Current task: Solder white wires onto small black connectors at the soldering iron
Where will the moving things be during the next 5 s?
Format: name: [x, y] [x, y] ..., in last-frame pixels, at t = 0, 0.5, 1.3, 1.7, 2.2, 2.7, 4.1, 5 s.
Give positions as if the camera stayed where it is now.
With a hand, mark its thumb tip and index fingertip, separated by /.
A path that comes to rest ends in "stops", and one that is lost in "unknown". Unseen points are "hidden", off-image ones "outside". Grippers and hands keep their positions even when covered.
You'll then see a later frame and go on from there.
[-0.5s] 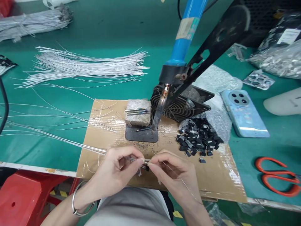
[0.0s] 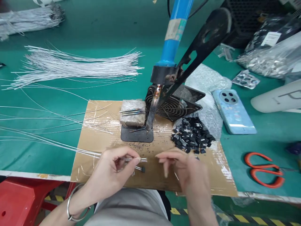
small black connector: hidden [175, 140] [165, 143] [166, 142] [155, 153] [146, 153] [146, 153] [147, 150]
thin silver solder wire: [177, 177] [194, 169] [188, 172] [188, 171] [184, 168] [175, 168] [174, 168] [173, 160]
left hand: [139, 159]/[140, 165] [139, 154]/[138, 158] [138, 152]/[139, 155] [138, 150]/[137, 154] [138, 150]/[138, 157] [141, 152]/[142, 159] [143, 153]/[143, 160] [141, 149]/[142, 154]
right hand: [184, 156]/[160, 159] [174, 140]/[177, 142] [167, 145]/[167, 143] [168, 145]/[165, 141] [156, 149]/[154, 150] [150, 149]/[148, 151] [149, 151]/[148, 154] [175, 152]/[166, 142]

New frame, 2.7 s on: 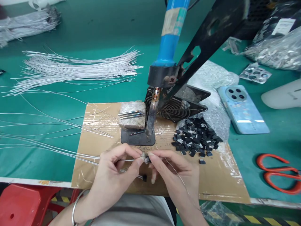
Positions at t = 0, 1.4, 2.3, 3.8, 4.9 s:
small bunch of white wires: [76, 155] [77, 155] [77, 153] [78, 142] [76, 142]
small black connector: [147, 159] [147, 159] [148, 155] [148, 138] [148, 139]
thin silver solder wire: [179, 176] [177, 176] [177, 167] stops
left hand: [142, 158]/[143, 166] [143, 160]/[144, 167] [142, 154]/[143, 160] [141, 137]/[144, 142] [142, 138]/[144, 142]
right hand: [151, 154]/[149, 157] [150, 156]/[149, 160] [178, 158]/[169, 146] [162, 145]/[165, 157] [162, 147]/[164, 158]

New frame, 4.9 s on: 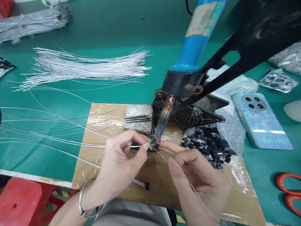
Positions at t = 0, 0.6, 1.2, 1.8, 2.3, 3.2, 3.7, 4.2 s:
thin silver solder wire: [187, 180] [186, 180] [183, 181] [182, 180] [181, 180] stops
right hand: [169, 157]/[171, 169] [169, 156]/[172, 170] [165, 161]/[171, 172] [164, 162]/[170, 171] stops

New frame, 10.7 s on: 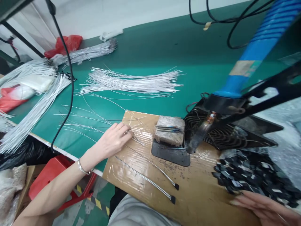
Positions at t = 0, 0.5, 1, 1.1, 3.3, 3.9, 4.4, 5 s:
small bunch of white wires: [106, 123] [105, 121] [108, 139] [110, 141] [114, 144] [120, 140] [123, 140] [123, 141]
small black connector: hidden hidden hidden hidden [241, 195] [195, 175] [186, 173] [185, 172]
thin silver solder wire: hidden hidden [229, 225] [212, 207] outside [240, 213] [231, 214] [230, 213]
left hand: [126, 135]/[133, 134] [124, 126]/[128, 126] [131, 163]/[141, 157] [135, 169]/[144, 163] [167, 166]/[165, 171] [176, 167]/[174, 174] [180, 170]/[178, 176] [181, 169]/[179, 176]

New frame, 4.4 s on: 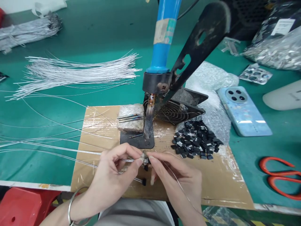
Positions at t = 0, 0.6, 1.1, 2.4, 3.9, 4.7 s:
small bunch of white wires: [76, 150] [77, 150] [77, 151] [79, 146] [78, 142] [78, 142]
small black connector: [147, 160] [147, 160] [149, 159] [147, 146] [147, 142] [147, 143]
thin silver solder wire: [180, 185] [179, 184] [180, 184] [176, 178] [175, 173] [174, 173]
left hand: [142, 159]/[141, 166] [143, 158]/[142, 166] [143, 157]/[143, 164] [140, 147]/[141, 152] [140, 142]/[141, 146] [140, 142]/[142, 147]
right hand: [152, 158]/[147, 156] [150, 158]/[147, 156] [163, 158]/[151, 149] [162, 155]/[164, 168] [161, 151]/[163, 163] [159, 151]/[162, 163]

